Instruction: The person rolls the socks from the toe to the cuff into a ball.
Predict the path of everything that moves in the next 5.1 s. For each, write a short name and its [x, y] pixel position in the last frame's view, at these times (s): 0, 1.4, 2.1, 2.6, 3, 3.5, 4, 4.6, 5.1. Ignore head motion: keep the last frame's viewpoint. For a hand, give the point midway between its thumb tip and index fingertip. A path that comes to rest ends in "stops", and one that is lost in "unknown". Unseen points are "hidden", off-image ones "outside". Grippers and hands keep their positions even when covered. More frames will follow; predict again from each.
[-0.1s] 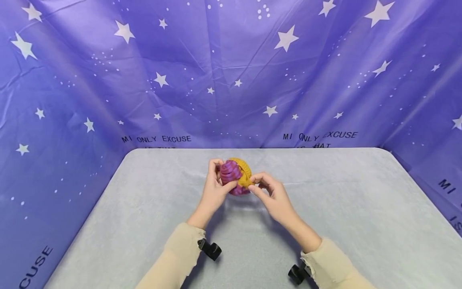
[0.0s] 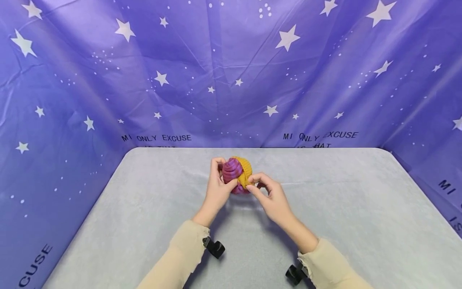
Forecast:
left hand: [235, 173] [242, 166] [240, 171] [244, 175] [247, 177] [238, 175] [239, 174] [233, 171] [241, 177]
right hand: [251, 186] [256, 182] [252, 187] [259, 176] [262, 176] [250, 188] [253, 183] [251, 194] [261, 180]

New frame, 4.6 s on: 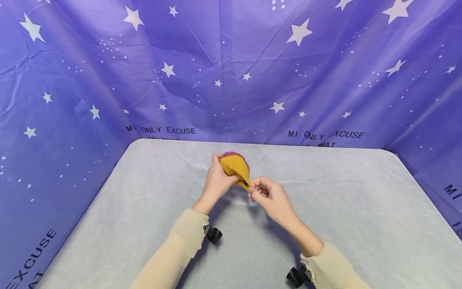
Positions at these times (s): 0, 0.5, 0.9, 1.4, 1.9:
purple and yellow rolled socks: [235, 169] [247, 174] [246, 176] [246, 181] [252, 172]
left hand: [237, 167] [245, 173] [245, 174] [250, 175] [253, 167]
right hand: [255, 191] [265, 177] [263, 174] [263, 172] [268, 167]

